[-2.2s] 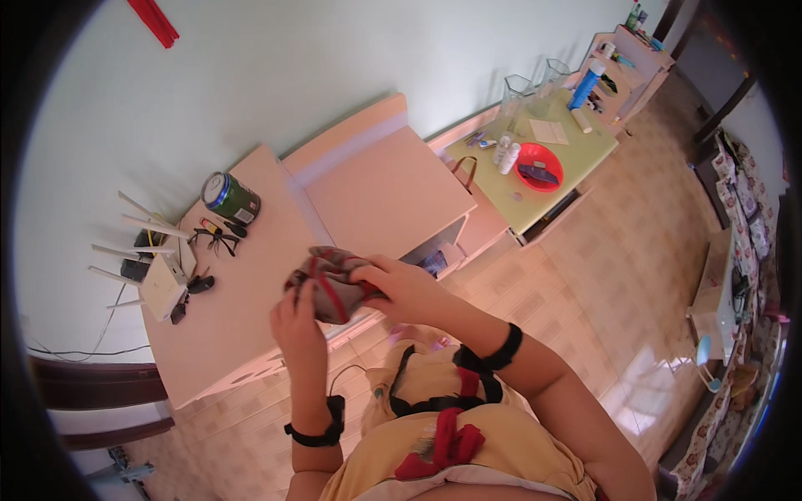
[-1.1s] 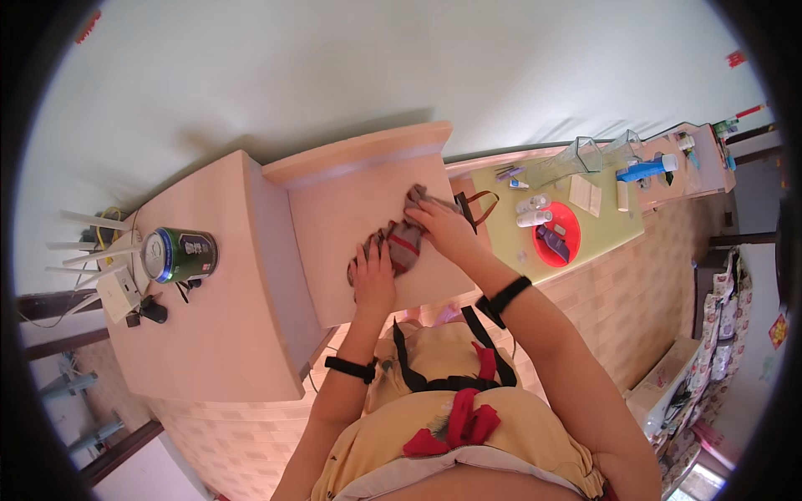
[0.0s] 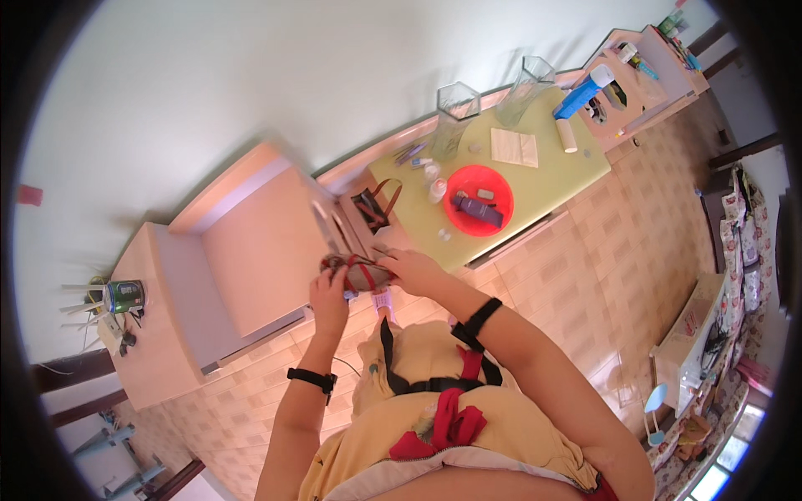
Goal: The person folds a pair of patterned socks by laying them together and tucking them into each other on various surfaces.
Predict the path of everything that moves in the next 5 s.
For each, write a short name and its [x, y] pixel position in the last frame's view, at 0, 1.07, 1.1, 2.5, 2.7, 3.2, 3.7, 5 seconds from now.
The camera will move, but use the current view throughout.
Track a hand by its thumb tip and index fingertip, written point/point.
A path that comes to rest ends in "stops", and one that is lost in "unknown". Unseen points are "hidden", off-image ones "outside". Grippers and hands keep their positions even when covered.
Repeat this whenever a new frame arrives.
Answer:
gray-brown cloth with red stripes: [360, 273] [490, 219] [495, 212] [540, 189] [562, 180] [526, 192] [538, 208] [505, 229]
left hand: [337, 289]/[344, 268] [477, 234]/[481, 218] [480, 230]/[483, 214] [534, 208]/[536, 190] [556, 198]/[559, 181] [521, 211]/[519, 197] [533, 232]/[530, 216] [496, 252]/[495, 241]
right hand: [391, 285]/[380, 265] [510, 218]/[506, 200] [513, 214]/[509, 196] [556, 196]/[549, 184] [578, 186]/[571, 174] [539, 203]/[533, 191] [559, 212]/[550, 205] [527, 234]/[515, 224]

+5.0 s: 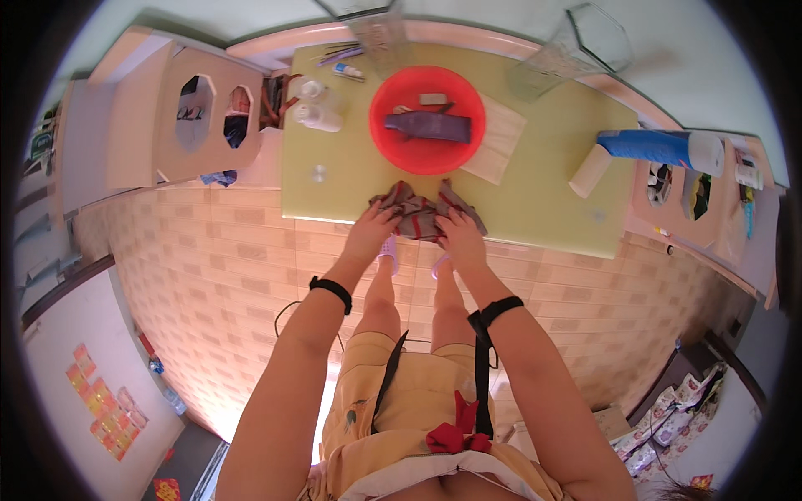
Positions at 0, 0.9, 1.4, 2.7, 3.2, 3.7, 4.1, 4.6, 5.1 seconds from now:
gray-brown cloth with red stripes: [420, 214] [347, 201] [544, 223] [626, 322] [718, 381] [763, 337] [765, 304] stops
left hand: [386, 230]/[397, 217] [320, 217]/[329, 203] [517, 237]/[528, 224] [611, 323]/[616, 315] [714, 374]/[721, 377] [760, 325]/[766, 328] [761, 303]/[766, 299] [764, 305]/[770, 299] [763, 309]/[771, 306]
right hand: [443, 239]/[437, 218] [370, 227]/[361, 210] [563, 242]/[563, 227] [623, 343]/[633, 330] [703, 395]/[717, 392] [753, 351]/[763, 347] [759, 312]/[768, 304] [764, 309]/[771, 302] [767, 311]/[771, 304]

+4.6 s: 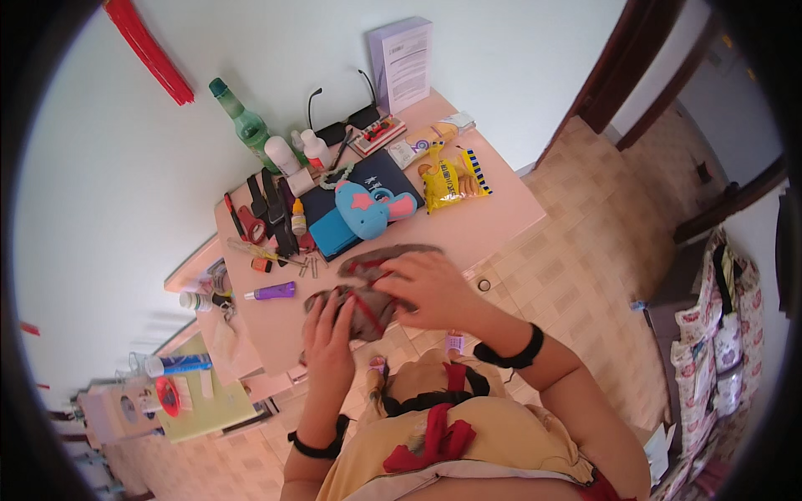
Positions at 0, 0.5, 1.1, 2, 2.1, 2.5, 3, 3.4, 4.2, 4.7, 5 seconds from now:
gray-brown cloth with red stripes: [367, 301] [461, 246] [321, 318] [473, 221] [475, 220] [459, 244] [309, 317] [390, 288] [493, 219] [336, 314] [332, 317]
left hand: [340, 331]/[350, 299] [440, 286]/[457, 251] [296, 347]/[302, 322] [453, 251]/[466, 215] [455, 250]/[468, 216] [434, 279]/[450, 244] [287, 350]/[293, 322] [361, 317]/[378, 288] [478, 255]/[494, 222] [319, 342]/[324, 317] [313, 347]/[317, 321]
right hand: [401, 305]/[383, 286] [497, 251]/[481, 234] [337, 345]/[327, 315] [494, 229]/[491, 205] [494, 225]/[488, 201] [484, 255]/[467, 224] [330, 342]/[314, 314] [418, 311]/[404, 282] [519, 230]/[509, 207] [362, 332]/[347, 300] [363, 342]/[346, 314]

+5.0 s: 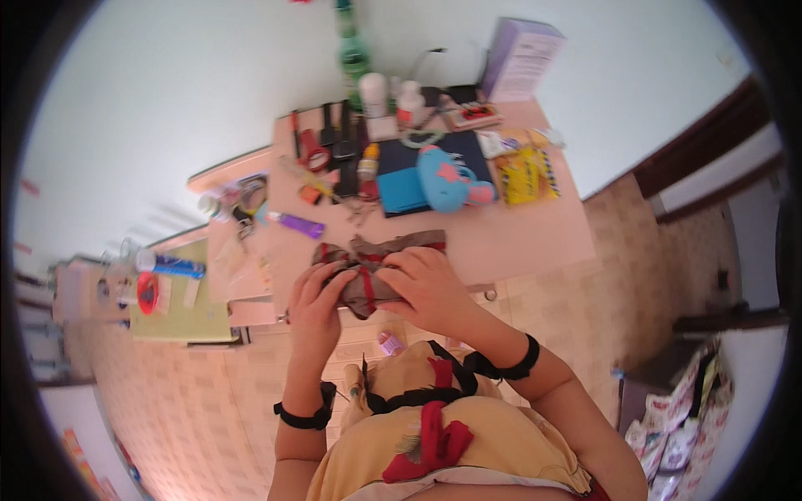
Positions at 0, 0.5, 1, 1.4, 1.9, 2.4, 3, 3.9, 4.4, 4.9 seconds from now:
gray-brown cloth with red stripes: [365, 272] [514, 255] [544, 247] [396, 269] [357, 284] [549, 252] [488, 265] [438, 281] [492, 297] [406, 313]
left hand: [332, 295]/[349, 270] [485, 281]/[508, 253] [517, 272]/[537, 252] [375, 307]/[386, 287] [334, 309]/[344, 292] [524, 283]/[545, 266] [461, 294]/[481, 283] [410, 314]/[428, 301] [471, 314]/[487, 298] [383, 335]/[391, 315]
right hand: [386, 308]/[382, 274] [528, 282]/[534, 254] [555, 272]/[559, 243] [421, 302]/[417, 274] [392, 313]/[372, 290] [561, 275]/[563, 258] [506, 284]/[502, 272] [470, 299]/[460, 293] [514, 309]/[505, 297] [433, 325]/[422, 301]

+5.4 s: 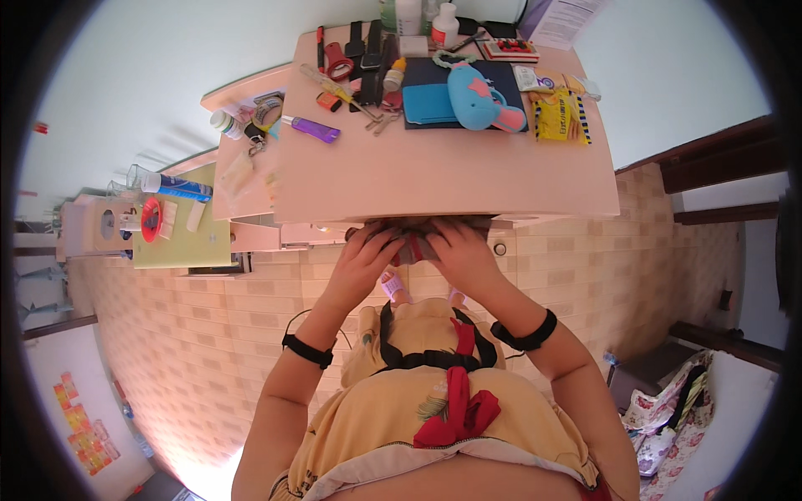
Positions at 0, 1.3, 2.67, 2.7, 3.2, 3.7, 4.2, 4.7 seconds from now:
gray-brown cloth with red stripes: [415, 240] [433, 255] [491, 226] [492, 227] [494, 235] [464, 259] [357, 232] [430, 252]
left hand: [383, 260]/[398, 239] [399, 252]/[424, 238] [457, 230]/[482, 220] [458, 229]/[482, 220] [463, 236]/[476, 230] [431, 263]/[453, 251] [330, 243]/[345, 223] [381, 267]/[411, 248]
right hand: [435, 257]/[433, 233] [447, 280]/[446, 250] [507, 236]/[503, 218] [508, 236]/[504, 218] [508, 247]/[504, 224] [481, 276]/[479, 250] [374, 238]/[371, 224] [452, 277]/[448, 244]

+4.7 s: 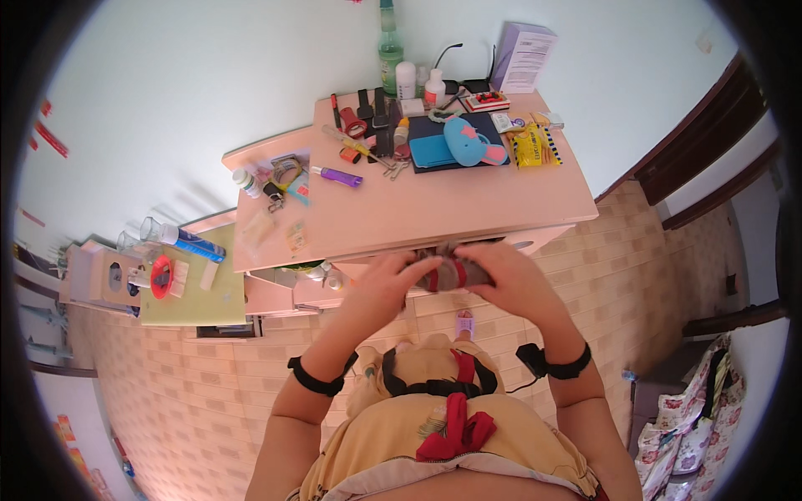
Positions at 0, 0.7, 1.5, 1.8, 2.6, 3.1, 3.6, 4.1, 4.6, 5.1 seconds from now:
gray-brown cloth with red stripes: [449, 269] [424, 213] [536, 169] [547, 193] [468, 216] [372, 220] [535, 209] [525, 207] [397, 217] [459, 217]
left hand: [407, 289]/[432, 268] [404, 235]/[404, 208] [527, 196]/[537, 167] [525, 219]/[540, 195] [431, 241]/[454, 221] [337, 236]/[348, 216] [508, 237]/[528, 217] [492, 229]/[519, 210] [364, 245]/[383, 222] [441, 244]/[450, 216]
right hand: [469, 289]/[463, 259] [453, 242]/[451, 219] [554, 169]/[549, 156] [572, 209]/[569, 192] [496, 246]/[487, 214] [404, 245]/[390, 221] [562, 236]/[561, 214] [547, 226]/[544, 204] [418, 245]/[412, 215] [480, 244]/[476, 220]

